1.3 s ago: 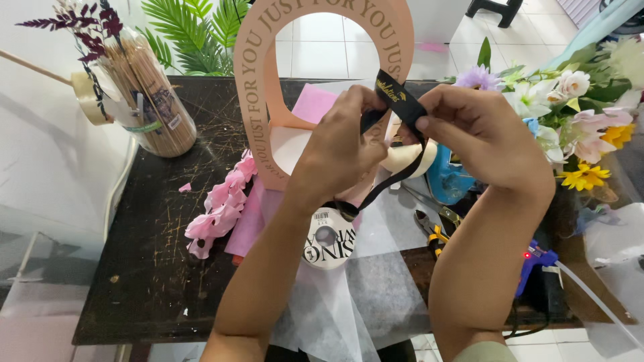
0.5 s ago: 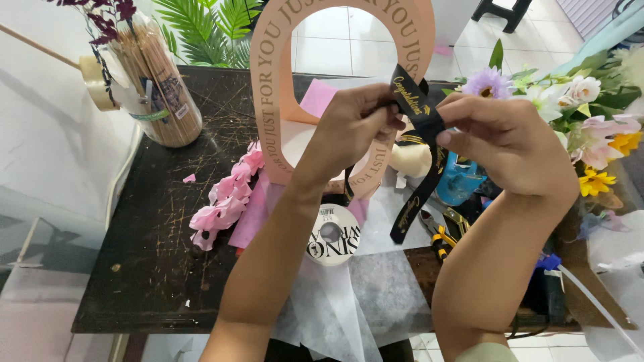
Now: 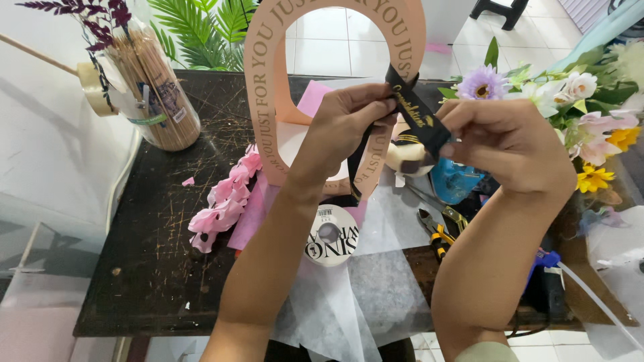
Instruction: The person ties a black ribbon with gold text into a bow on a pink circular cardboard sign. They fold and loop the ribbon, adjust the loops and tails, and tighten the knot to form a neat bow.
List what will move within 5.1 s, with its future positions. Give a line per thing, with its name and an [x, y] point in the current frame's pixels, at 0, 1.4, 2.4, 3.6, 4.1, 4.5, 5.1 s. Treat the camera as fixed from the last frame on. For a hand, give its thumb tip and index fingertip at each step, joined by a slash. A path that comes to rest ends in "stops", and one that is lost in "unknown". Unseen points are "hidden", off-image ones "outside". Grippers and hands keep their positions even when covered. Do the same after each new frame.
black ribbon with gold text: [415, 113] [400, 114] [393, 92] [393, 96] [389, 93] [394, 91] [407, 77]
left hand: [391, 103]/[400, 89] [395, 98]/[397, 88] [382, 83]/[384, 78] [396, 92]/[389, 87] [397, 92]/[389, 85] [405, 99]/[396, 88] [377, 77]/[378, 86]
right hand: [440, 149]/[435, 147] [425, 144]/[427, 133] [404, 96]/[422, 78] [425, 57]/[414, 37] [406, 88]/[412, 86] [413, 95]/[418, 87] [484, 44]/[493, 51]

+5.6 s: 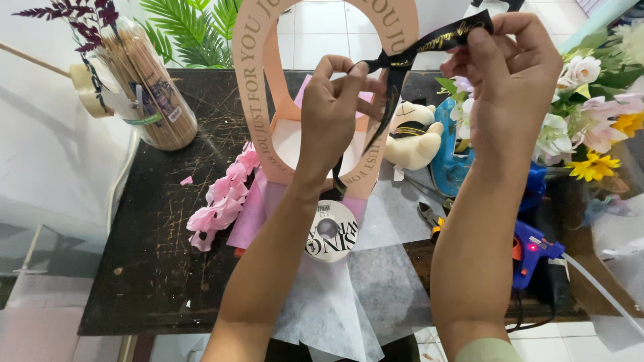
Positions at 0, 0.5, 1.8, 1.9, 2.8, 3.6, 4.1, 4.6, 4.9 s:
black ribbon with gold text: [396, 66] [392, 70] [392, 78] [385, 85] [396, 80] [404, 76] [406, 71] [408, 81] [411, 77]
left hand: [365, 65]/[356, 80] [376, 75]/[352, 91] [405, 91]/[382, 61] [398, 91]/[397, 59] [367, 75]/[376, 69] [390, 76]/[382, 77] [414, 104]/[395, 101] [396, 73]/[376, 49] [399, 70]/[385, 47]
right hand: [473, 29]/[483, 35] [472, 34]/[491, 38] [400, 62]/[395, 61] [389, 69]/[383, 69] [426, 124]/[430, 139] [421, 101]/[435, 89] [435, 90]/[432, 75] [417, 117]/[424, 92] [434, 145]/[424, 88]

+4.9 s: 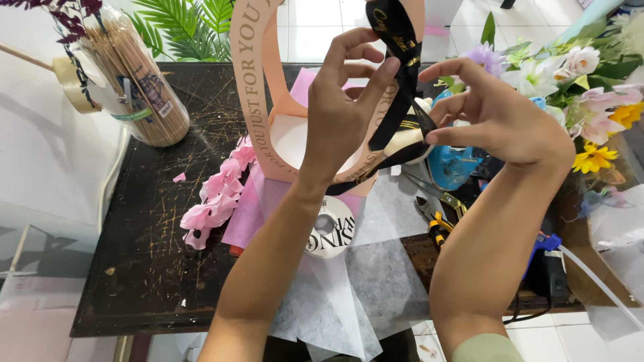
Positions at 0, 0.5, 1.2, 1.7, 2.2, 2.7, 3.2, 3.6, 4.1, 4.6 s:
black ribbon with gold text: [406, 70] [405, 67] [399, 66] [401, 67] [406, 68] [418, 63] [419, 59] [410, 67] [412, 65] [402, 64]
left hand: [395, 63]/[380, 39] [394, 35]/[384, 41] [375, 36]/[369, 38] [389, 48]/[384, 40] [405, 79]/[401, 106] [425, 110]/[411, 109] [417, 82]/[424, 79] [382, 47]/[365, 54] [395, 53]/[390, 46] [382, 43]/[370, 49]
right hand: [431, 140]/[419, 81] [439, 119]/[455, 94] [439, 92]/[443, 69] [430, 116]/[440, 108] [433, 113]/[447, 104] [462, 67]/[468, 43] [424, 80]/[432, 35] [470, 57]/[480, 50] [479, 44]/[491, 36] [433, 125]/[417, 114]

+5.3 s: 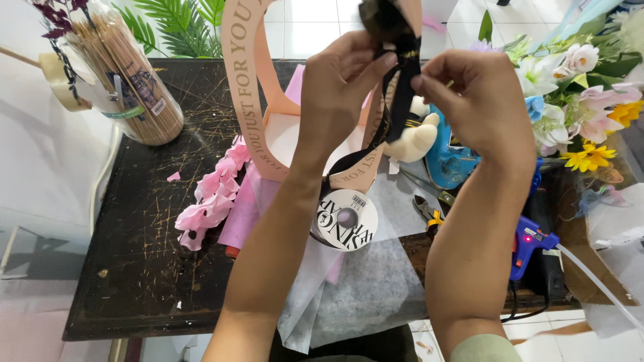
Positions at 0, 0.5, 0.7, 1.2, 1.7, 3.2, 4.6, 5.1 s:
black ribbon with gold text: [406, 65] [405, 68] [391, 59] [396, 75] [396, 74] [367, 53] [427, 87] [429, 53]
left hand: [396, 58]/[392, 45] [398, 60]/[390, 46] [384, 47]/[376, 32] [391, 60]/[394, 42] [385, 79]/[372, 61] [351, 60]/[344, 74] [380, 63]/[374, 46] [332, 36]/[334, 19]
right hand: [413, 79]/[421, 93] [408, 84]/[418, 106] [420, 124]/[444, 128] [420, 45]/[423, 61] [421, 53]/[429, 64] [500, 32]/[507, 35] [425, 44]/[417, 48] [504, 63]/[474, 45]

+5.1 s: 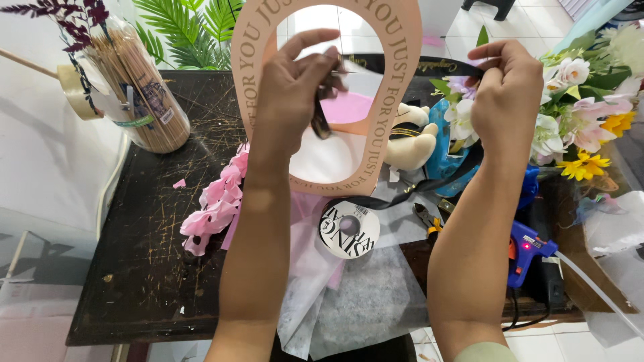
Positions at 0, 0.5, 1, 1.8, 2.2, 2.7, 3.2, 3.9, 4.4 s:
black ribbon with gold text: [428, 66] [432, 52] [398, 109] [391, 116] [385, 113] [389, 115] [390, 108] [395, 88] [399, 105]
left hand: [336, 50]/[338, 35] [358, 59]/[368, 36] [403, 76]/[379, 119] [396, 106]/[403, 104] [393, 109]/[401, 96] [395, 93]/[393, 95] [382, 84]/[386, 89] [336, 80]/[320, 89] [381, 99]/[375, 117]
right hand: [499, 75]/[470, 58] [499, 63]/[494, 76] [420, 132]/[421, 134] [412, 93]/[396, 74] [431, 90]/[438, 97] [422, 108]/[427, 105] [425, 102]/[431, 102] [447, 96]/[459, 109] [429, 99]/[439, 118]

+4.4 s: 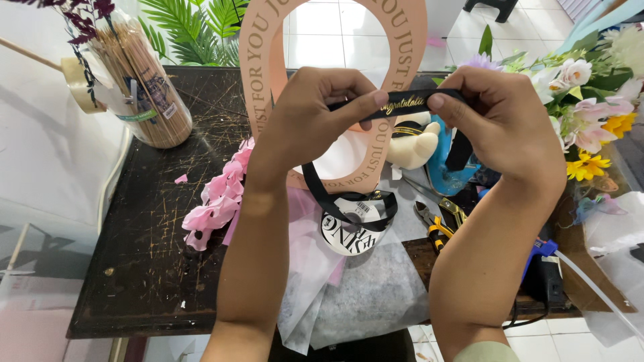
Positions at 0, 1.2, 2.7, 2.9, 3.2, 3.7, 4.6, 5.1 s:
black ribbon with gold text: [404, 103] [325, 185] [361, 126] [391, 123] [392, 122] [391, 111] [345, 138] [398, 145]
left hand: [387, 96]/[381, 114] [376, 69]/[376, 68] [386, 89]/[395, 75] [394, 94]/[405, 88] [402, 107]/[412, 98] [395, 107]/[375, 117] [364, 59]/[328, 95] [398, 165]/[350, 153]
right hand: [434, 97]/[444, 116] [392, 92]/[377, 80] [431, 106]/[424, 108] [423, 107]/[410, 98] [416, 96]/[437, 71] [410, 104]/[404, 124] [455, 62]/[452, 74] [427, 90]/[387, 67]

